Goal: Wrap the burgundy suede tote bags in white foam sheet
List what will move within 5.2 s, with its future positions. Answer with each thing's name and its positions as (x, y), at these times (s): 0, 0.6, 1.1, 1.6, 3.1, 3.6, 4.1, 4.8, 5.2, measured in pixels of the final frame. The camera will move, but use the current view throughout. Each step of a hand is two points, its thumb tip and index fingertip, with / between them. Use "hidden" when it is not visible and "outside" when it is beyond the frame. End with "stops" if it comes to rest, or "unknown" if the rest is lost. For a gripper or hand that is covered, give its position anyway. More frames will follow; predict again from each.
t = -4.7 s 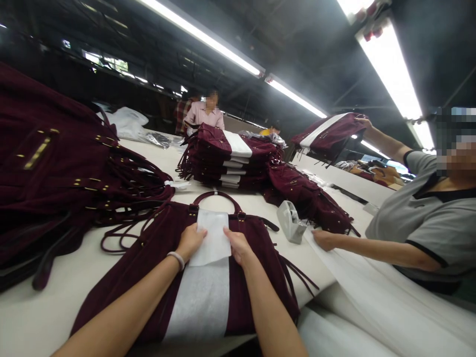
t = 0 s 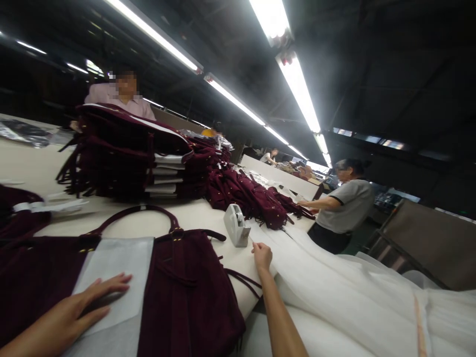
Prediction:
piece of clear tape: (251, 241) (118, 305) (111, 313) (110, 319) hidden hidden hidden hidden hidden
piece of clear tape: hidden hidden hidden hidden hidden (250, 222) (250, 241) (90, 318) (88, 321)
left hand: (114, 301)/(130, 287) (105, 313)/(129, 289) stops
right hand: (254, 239)/(255, 249) (121, 296)/(126, 304) (112, 319)/(119, 319) (114, 333)/(122, 337) (245, 220)/(245, 225) (251, 219)/(250, 223) (251, 244)/(250, 250) (85, 313)/(87, 325) (95, 321)/(87, 332)

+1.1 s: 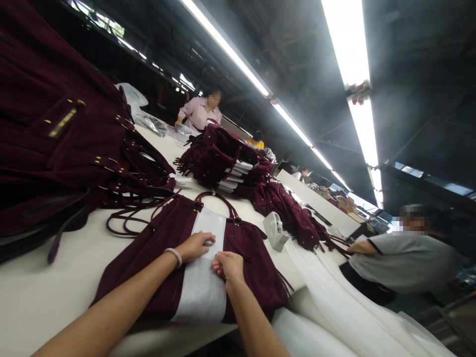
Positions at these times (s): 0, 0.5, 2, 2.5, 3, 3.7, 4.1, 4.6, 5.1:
piece of clear tape: hidden hidden hidden (291, 231) (288, 246) (209, 247) (203, 250) (201, 256) hidden
right hand: (213, 254)/(216, 256) (211, 263)/(218, 266) (284, 228)/(283, 233) (292, 229)/(291, 232) (287, 249)/(287, 254) (207, 243)/(207, 250) (205, 251)/(204, 255) (202, 257)/(200, 260) unknown

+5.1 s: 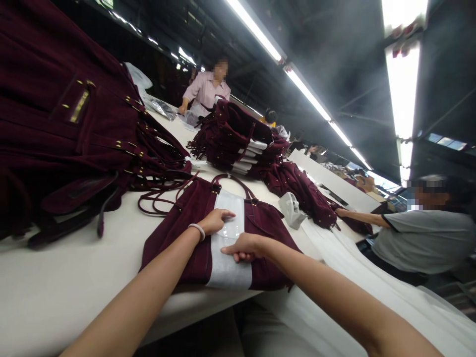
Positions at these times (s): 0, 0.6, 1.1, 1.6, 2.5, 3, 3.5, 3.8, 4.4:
piece of clear tape: hidden hidden hidden hidden hidden (266, 227) (266, 227) (266, 227) (253, 241)
left hand: (233, 223)/(236, 217) (220, 225)/(234, 212) (235, 230)/(239, 220) (232, 253)/(235, 234) (185, 217)/(176, 206) (210, 227)/(219, 219) (205, 238)/(218, 232) (208, 235)/(215, 232) (195, 209)/(186, 206)

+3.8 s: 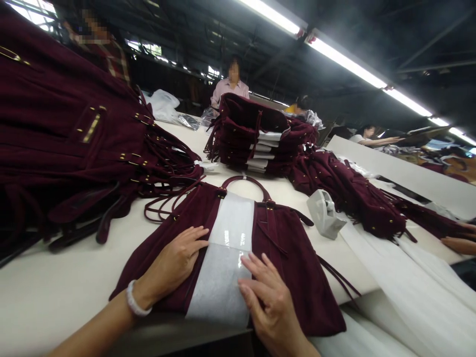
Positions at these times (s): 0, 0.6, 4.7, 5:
piece of clear tape: (242, 248) (245, 259) hidden hidden
left hand: (198, 245)/(210, 241) (192, 215)/(186, 211) unknown
right hand: (249, 285)/(239, 277) (298, 236)/(301, 244) unknown

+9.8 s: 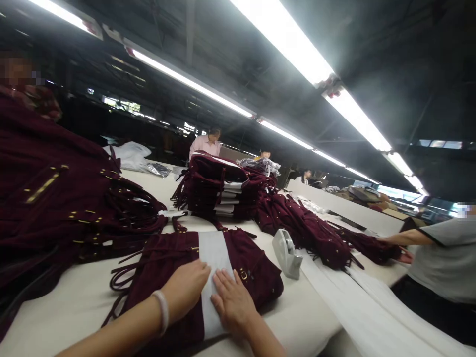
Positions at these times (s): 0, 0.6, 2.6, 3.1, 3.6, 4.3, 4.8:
burgundy suede tote bag: (205, 283) (210, 275) (200, 302) (197, 301) (197, 304) (198, 309) (198, 309)
white foam sheet strip: (217, 280) (218, 279) (210, 295) (211, 290) (212, 297) (213, 307) (213, 307)
right hand: (213, 294)/(213, 274) (240, 264)/(246, 249) (247, 251)/(246, 251) (244, 256)/(239, 254) unknown

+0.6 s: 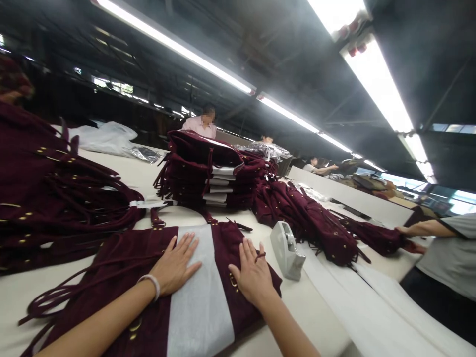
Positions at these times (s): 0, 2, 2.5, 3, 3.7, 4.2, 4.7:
burgundy suede tote bag: (182, 290) (161, 334) (155, 335) (152, 343) (147, 356) stops
white foam sheet strip: (197, 290) (181, 316) (182, 310) (182, 321) (181, 338) stops
left hand: (200, 262)/(200, 240) (95, 260)/(85, 272) (88, 269)/(89, 264) unknown
right hand: (226, 269)/(235, 248) (238, 248)/(238, 248) (234, 255)/(230, 251) unknown

